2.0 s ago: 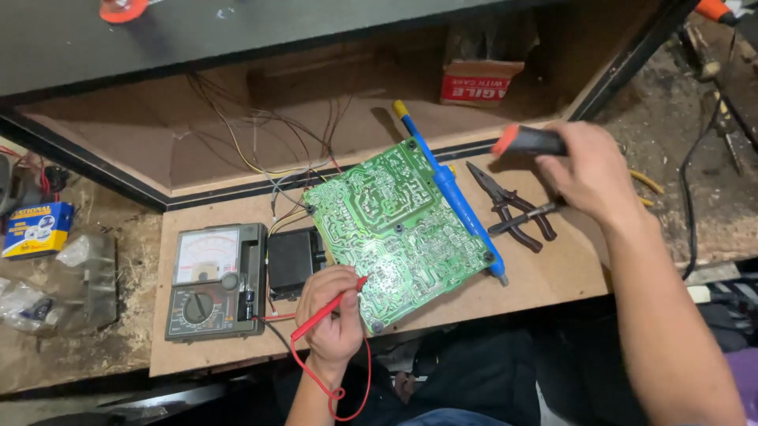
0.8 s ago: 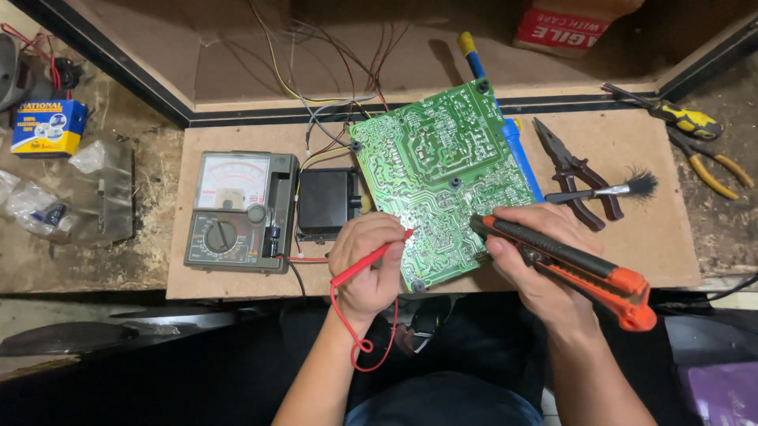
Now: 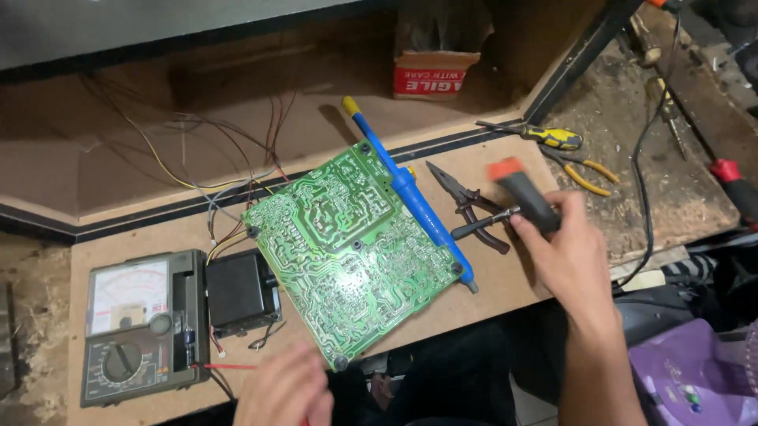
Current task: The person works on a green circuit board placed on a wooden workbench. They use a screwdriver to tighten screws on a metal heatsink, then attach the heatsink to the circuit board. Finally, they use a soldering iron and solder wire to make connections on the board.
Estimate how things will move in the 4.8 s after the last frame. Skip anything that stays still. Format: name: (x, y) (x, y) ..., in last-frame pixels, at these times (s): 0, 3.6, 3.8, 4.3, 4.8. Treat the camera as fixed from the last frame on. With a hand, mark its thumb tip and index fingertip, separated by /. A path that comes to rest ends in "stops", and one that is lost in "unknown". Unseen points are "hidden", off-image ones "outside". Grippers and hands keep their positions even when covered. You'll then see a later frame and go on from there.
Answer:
black and orange utility knife: (526, 198) (493, 192) stops
silver finned heatsink: hidden outside outside (423, 213) outside
right hand: (517, 220)/(545, 209) outside outside unknown

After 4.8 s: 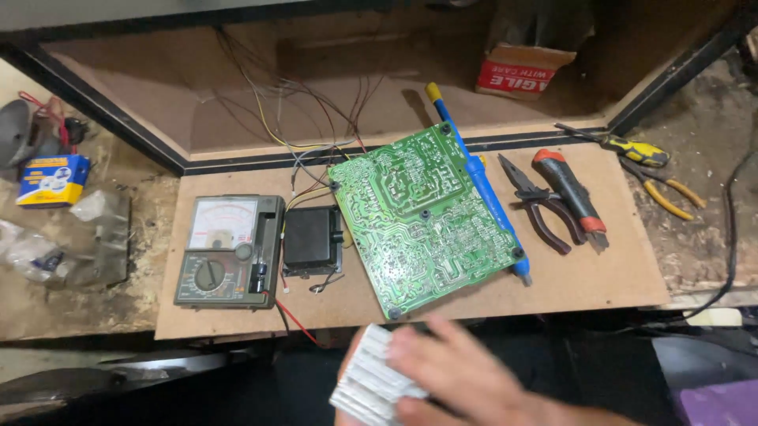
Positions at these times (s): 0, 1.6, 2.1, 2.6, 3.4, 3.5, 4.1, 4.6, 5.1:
silver finned heatsink: (375, 379) (373, 264) stops
yellow and black screwdriver: (628, 147) (628, 147) (523, 306) (470, 296) (437, 288) (458, 296) (429, 277) (419, 268) (404, 274)
left hand: (366, 377)/(378, 347) (362, 262)/(359, 242) (363, 258)/(363, 240) (359, 259)/(359, 242) (358, 264)/(355, 249) (358, 261)/(357, 248) stops

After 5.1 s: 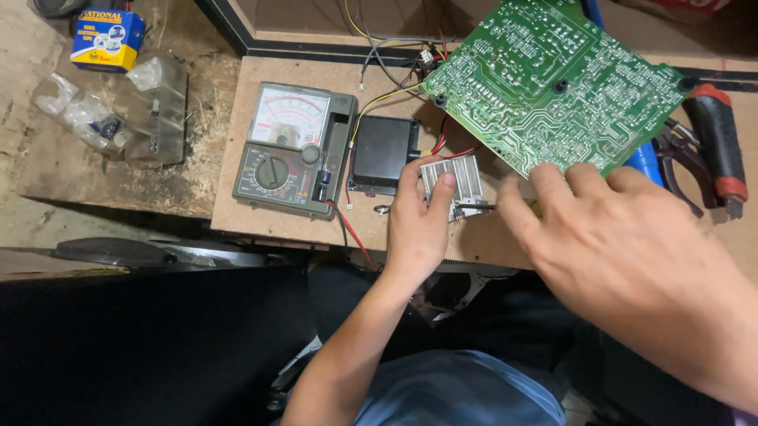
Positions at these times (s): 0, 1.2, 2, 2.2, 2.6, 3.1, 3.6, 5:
yellow and black screwdriver: (495, 207) (578, 255) (645, 224) (632, 208) (617, 204) (623, 232) stops
left hand: (446, 177)/(440, 162) (466, 185)/(441, 153) (449, 86)/(442, 74) outside outside (439, 191)/(441, 173) (441, 218)/(449, 199) (447, 211)/(449, 193)
right hand: (539, 221)/(531, 194) (562, 264)/(561, 229) (647, 228)/(672, 198) (633, 217)/(656, 194) (619, 213)/(624, 203) (472, 246)/(476, 230) (459, 224)/(461, 214) outside

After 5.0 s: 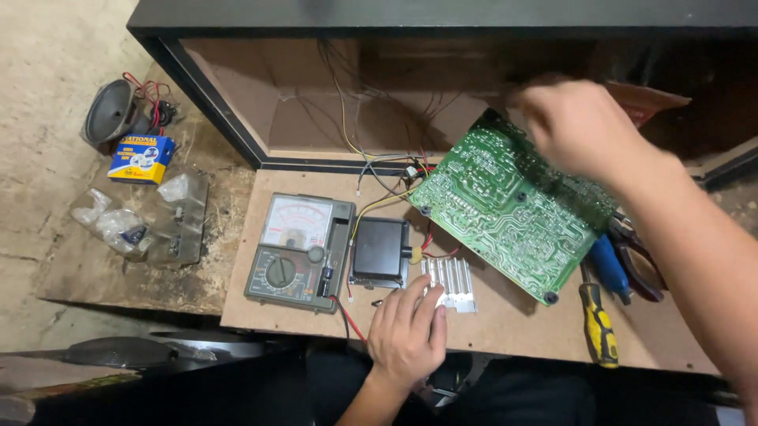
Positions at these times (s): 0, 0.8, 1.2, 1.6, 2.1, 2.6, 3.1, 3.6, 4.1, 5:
small clear bag of components: hidden hidden (467, 329) (473, 362) (472, 364) (473, 357) (466, 345) (465, 382) (456, 380) (458, 381)
left hand: (440, 306)/(441, 289) (443, 310)/(437, 289) (478, 352)/(468, 295) (459, 372)/(459, 315) (460, 381)/(450, 321) (465, 376)/(451, 319) (471, 364)/(441, 320) (457, 366)/(442, 392) (444, 362)/(437, 387) (464, 382)/(446, 407)
right hand: (533, 115)/(521, 112) (515, 86)/(509, 80) (488, 360)/(491, 347) (476, 388)/(493, 358) (486, 377)/(489, 364) (478, 367)/(482, 345) (481, 346)/(477, 345) (487, 349)/(483, 362) (481, 357)/(480, 350) (461, 403)/(462, 403)

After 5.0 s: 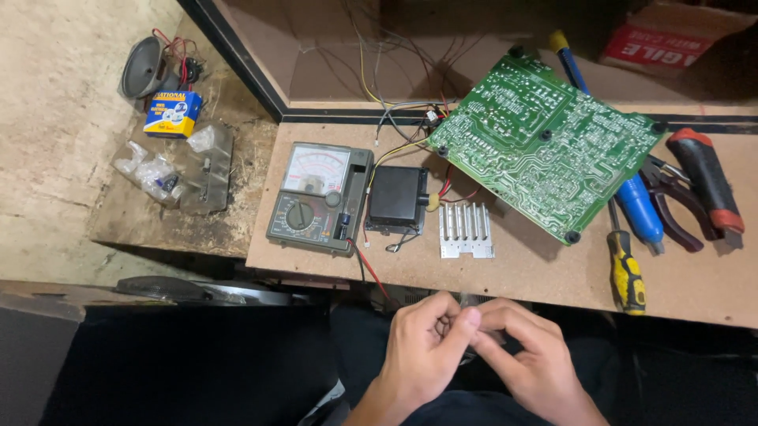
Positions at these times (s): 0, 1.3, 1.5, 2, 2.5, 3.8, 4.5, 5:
small clear bag of components: (467, 312) (458, 289) (474, 299) (477, 296) (466, 289) (474, 302) (470, 301) (458, 277)
small black IC chip: hidden hidden hidden (453, 286) (441, 277) (479, 261) (479, 261) hidden
left hand: (472, 313)/(454, 337) (468, 314)/(462, 318) (450, 297)/(452, 275) (453, 296)/(465, 297) (444, 289)/(462, 288) (470, 300)/(467, 285) (459, 289)/(457, 281) (451, 260)/(449, 249)
right hand: (469, 333)/(471, 333) (475, 312)/(460, 296) (494, 310)/(478, 279) (483, 307)/(473, 287) (470, 299)/(468, 295) (494, 309)/(496, 292) (492, 291)/(490, 280) (482, 267)/(483, 260)

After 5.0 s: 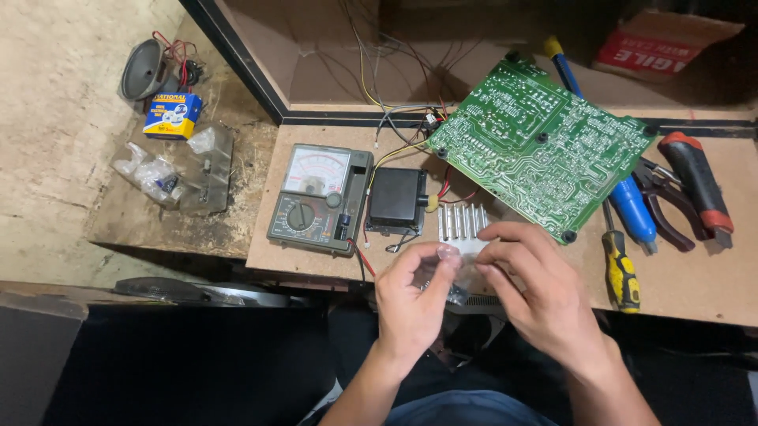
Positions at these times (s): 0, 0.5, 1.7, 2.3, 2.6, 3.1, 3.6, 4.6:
small clear bag of components: (459, 276) (461, 266) (480, 284) (480, 290) (482, 292) (489, 280) (492, 288) hidden
left hand: (453, 260)/(450, 249) (452, 250)/(454, 240) (462, 268)/(469, 256) (450, 263)/(461, 250) (466, 276)/(473, 266) (473, 281)/(479, 273) (486, 293)/(482, 282) (488, 270)/(484, 250)
right hand: (483, 266)/(484, 260) (476, 261)/(481, 252) (497, 268)/(486, 254) (508, 280)/(497, 289) (497, 305)/(502, 242) (495, 294)/(499, 253) (500, 297)/(500, 257) (727, 18)/(735, 29)

